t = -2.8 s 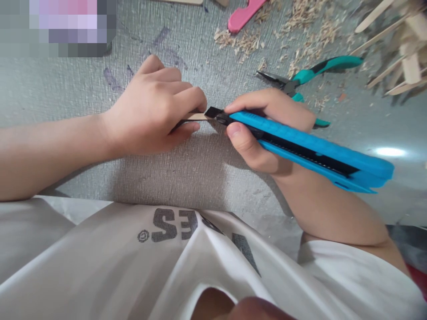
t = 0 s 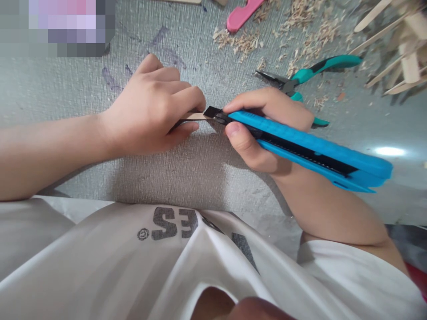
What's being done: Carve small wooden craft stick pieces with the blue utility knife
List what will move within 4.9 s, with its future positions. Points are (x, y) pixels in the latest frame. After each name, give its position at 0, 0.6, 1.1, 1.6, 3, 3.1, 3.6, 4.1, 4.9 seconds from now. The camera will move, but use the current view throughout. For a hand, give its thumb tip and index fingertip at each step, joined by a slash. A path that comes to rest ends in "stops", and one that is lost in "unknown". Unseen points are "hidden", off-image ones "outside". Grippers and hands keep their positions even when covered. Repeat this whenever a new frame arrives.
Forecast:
left hand: (200, 126)/(191, 109) (197, 128)/(189, 108) (199, 126)/(186, 109) (193, 124)/(185, 109) (191, 123)/(187, 108) stops

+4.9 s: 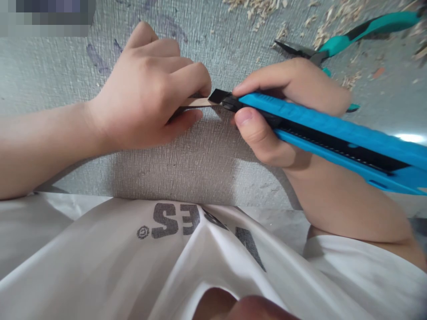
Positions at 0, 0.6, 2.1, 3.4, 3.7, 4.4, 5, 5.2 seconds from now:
blue utility knife: (333, 140) (332, 138) (324, 136) (331, 138) (334, 140) stops
left hand: (192, 108)/(191, 93) (194, 108)/(187, 93) (197, 108)/(194, 90) (194, 106)/(194, 91) (194, 110)/(186, 93) (197, 114)/(186, 92) stops
right hand: (231, 117)/(222, 106) (231, 118)/(224, 102) (233, 120)/(222, 101) (232, 124)/(225, 101) (234, 121)/(229, 101) (231, 122)/(229, 101) (230, 121)/(226, 97) (229, 120)/(225, 100)

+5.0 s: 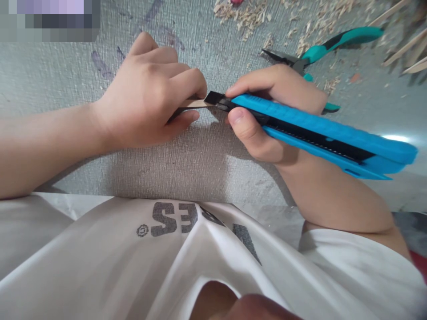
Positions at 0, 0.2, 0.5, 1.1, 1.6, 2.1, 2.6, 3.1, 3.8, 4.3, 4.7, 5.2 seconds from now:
left hand: (197, 116)/(188, 96) (196, 116)/(184, 96) (195, 115)/(183, 96) (191, 113)/(189, 95) (193, 112)/(190, 95) (191, 107)/(193, 92) (195, 108)/(195, 92) (188, 107)/(192, 92) (189, 108)/(192, 92) (189, 106)/(195, 91) (192, 108)/(195, 92) (189, 108)/(193, 93)
right hand: (225, 120)/(221, 99) (224, 119)/(220, 101) (226, 117)/(222, 103) (222, 120)/(220, 103) (224, 120)/(220, 101) (223, 125)/(219, 99) (216, 141)/(217, 100) (221, 131)/(216, 100) (235, 111)/(211, 102) (241, 108)/(212, 96) (236, 110)/(215, 100) (234, 110)/(211, 100)

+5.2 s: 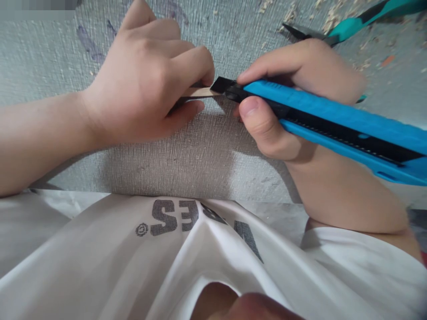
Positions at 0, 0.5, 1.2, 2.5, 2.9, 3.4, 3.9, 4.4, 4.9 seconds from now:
left hand: (192, 98)/(196, 81) (195, 99)/(196, 81) (196, 100)/(196, 83) (193, 99)/(197, 79) (194, 100)/(197, 80) (191, 99)/(198, 79) (190, 95)/(196, 78) (197, 94)/(196, 76) (189, 96)/(206, 36)
right hand: (247, 99)/(219, 87) (247, 98)/(220, 88) (245, 103)/(217, 92) (243, 103)/(233, 84) (251, 101)/(226, 85) stops

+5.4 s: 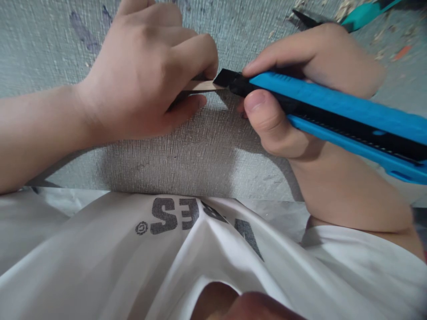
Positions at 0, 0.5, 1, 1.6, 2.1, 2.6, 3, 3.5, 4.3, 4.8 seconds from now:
blue utility knife: (351, 123) (351, 124) (354, 125) (355, 124) (362, 124) stops
left hand: (203, 90)/(200, 73) (195, 91)/(199, 72) (195, 93)/(199, 73) (194, 91)/(198, 73) (201, 98)/(191, 77) (207, 102)/(194, 77) (205, 102)/(195, 76) (206, 100)/(195, 75) (209, 102)/(194, 76) (200, 102)/(188, 77)
right hand: (254, 92)/(226, 79) (253, 93)/(229, 78) (247, 102)/(234, 78) (242, 106)/(235, 77) (243, 103)/(233, 79) (242, 103)/(232, 81) (242, 103)/(234, 79) (242, 101)/(238, 81) (242, 104)/(231, 79) (238, 105)/(233, 80)

